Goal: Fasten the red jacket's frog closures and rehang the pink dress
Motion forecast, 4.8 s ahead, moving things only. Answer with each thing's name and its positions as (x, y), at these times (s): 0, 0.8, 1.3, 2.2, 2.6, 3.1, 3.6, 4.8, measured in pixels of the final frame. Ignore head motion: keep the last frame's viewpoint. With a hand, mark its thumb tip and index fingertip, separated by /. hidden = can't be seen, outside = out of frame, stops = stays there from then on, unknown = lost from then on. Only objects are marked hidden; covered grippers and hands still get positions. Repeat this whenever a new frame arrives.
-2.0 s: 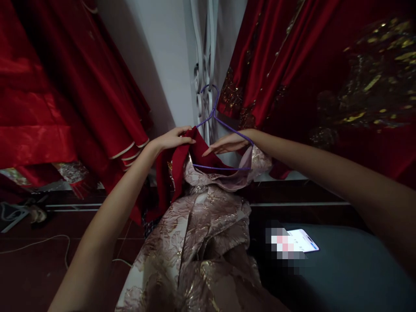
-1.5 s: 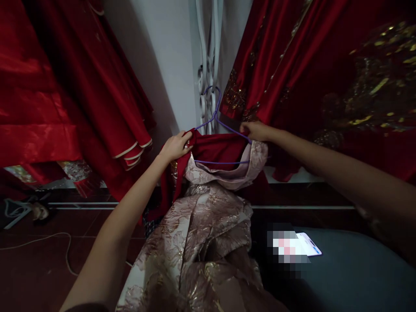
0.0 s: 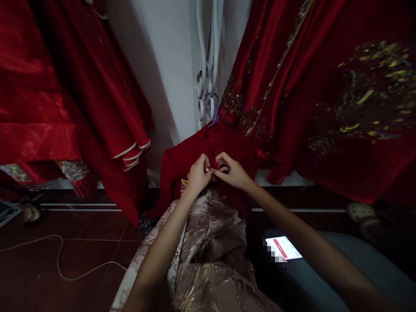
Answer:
red jacket with frog closures: (209, 154) (209, 158) (210, 158) (209, 159) (209, 157) (210, 165) stops
left hand: (211, 172)/(213, 164) (204, 168)/(202, 165) (198, 168)/(197, 165) (204, 174)/(205, 172) (208, 172)/(209, 171) (207, 179)/(211, 173) (210, 188)/(214, 177) (188, 182)/(188, 177)
right hand: (214, 172)/(216, 165) (212, 169)/(211, 163) (206, 168)/(205, 163) (208, 171)/(205, 164) (210, 170)/(207, 160) (239, 178)/(236, 162) (218, 196)/(213, 181) (193, 178)/(193, 167)

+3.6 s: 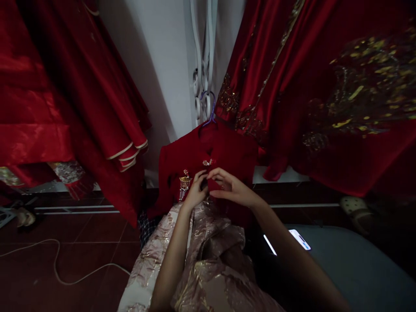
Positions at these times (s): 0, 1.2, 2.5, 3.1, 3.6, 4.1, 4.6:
left hand: (207, 186)/(211, 176) (186, 181)/(185, 176) (186, 194)/(180, 178) (189, 193)/(187, 182) (196, 197)/(188, 184) (187, 188)/(168, 176) (182, 187)/(177, 180)
right hand: (215, 194)/(210, 180) (190, 178)/(190, 167) (214, 191)/(212, 188) (212, 193)/(210, 192) (212, 192)/(210, 189) (210, 195)/(210, 189) (211, 197)/(214, 192)

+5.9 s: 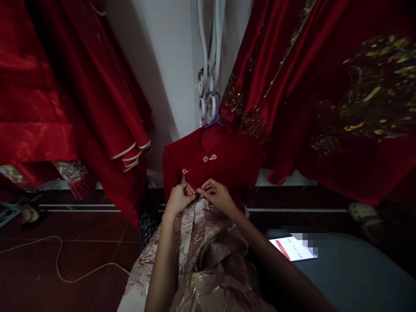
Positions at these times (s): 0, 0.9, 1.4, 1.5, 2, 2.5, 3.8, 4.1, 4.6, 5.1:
left hand: (195, 196)/(193, 194) (198, 195)/(194, 193) (198, 195)/(196, 193) (198, 196)/(197, 194) (199, 198)/(193, 194) (200, 195)/(194, 194) (190, 179)/(191, 176) (191, 178)/(190, 177) (204, 163)/(206, 164) (215, 163)/(214, 160)
right hand: (200, 191)/(203, 190) (201, 192)/(201, 191) (201, 192)/(201, 190) (201, 192)/(201, 190) (217, 180)/(215, 178) (206, 193)/(203, 190) (214, 209)/(210, 205) (213, 208)/(208, 204) (225, 211)/(219, 207) (230, 203)/(222, 201)

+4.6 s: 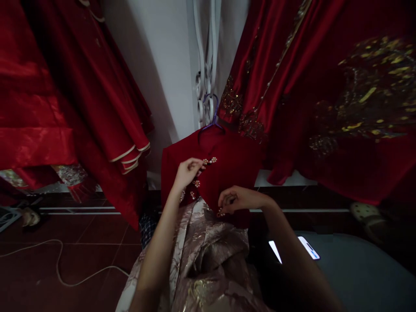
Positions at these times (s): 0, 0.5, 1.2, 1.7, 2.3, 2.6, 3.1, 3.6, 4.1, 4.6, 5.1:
red jacket with frog closures: (211, 170) (214, 172) (205, 173) (208, 170) (211, 172) (212, 171) (215, 146) (211, 155) (176, 193) stops
pink brocade dress: (203, 250) (203, 250) (203, 250) (203, 250) (203, 250) (203, 250) (203, 250) (203, 250) (201, 230) (203, 233) (203, 239)
left hand: (203, 164)/(205, 165) (214, 164)/(213, 161) (213, 160)/(209, 157) (213, 161)/(211, 159) (214, 162)/(213, 158) (215, 161)/(214, 157) (183, 154)/(183, 138) (164, 152)/(165, 152) (176, 168)/(174, 155) (172, 150)/(172, 157) (211, 165)/(211, 167)
right hand: (224, 212)/(219, 209) (229, 204)/(221, 202) (206, 142)/(205, 134) (214, 144)/(215, 136) (214, 145)/(214, 137) (209, 142)/(212, 137) (230, 145)/(238, 143) unknown

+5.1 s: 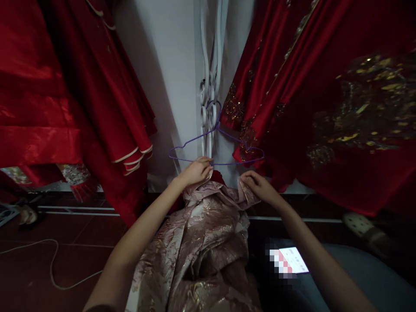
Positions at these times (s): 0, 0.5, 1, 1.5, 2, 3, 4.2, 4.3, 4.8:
red jacket with frog closures: (178, 201) (178, 201) (178, 201) (178, 201) (178, 201) (177, 202) (158, 178) (157, 173) (173, 177)
pink brocade dress: (202, 243) (200, 246) (201, 244) (201, 235) (198, 236) (204, 226) (202, 232) stops
left hand: (211, 170)/(211, 172) (214, 187)/(209, 186) (219, 188)/(216, 189) (171, 161)/(174, 161) (158, 160)/(161, 163) (176, 199)/(178, 194) (172, 149)/(173, 152) (173, 143)/(172, 147) (190, 136)/(185, 140)
right hand: (243, 178)/(241, 178) (274, 167)/(274, 166) (265, 154)/(263, 152) (252, 146)/(249, 145) (250, 146)/(249, 146) (245, 145)/(247, 148) stops

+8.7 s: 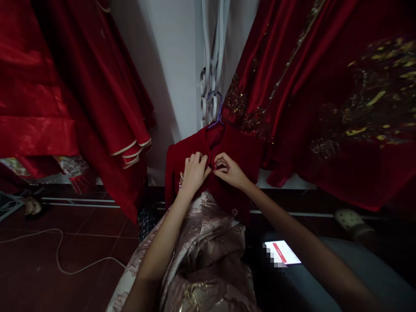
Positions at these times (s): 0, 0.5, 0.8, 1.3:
left hand: (211, 169)/(209, 162) (204, 171)/(206, 168) stops

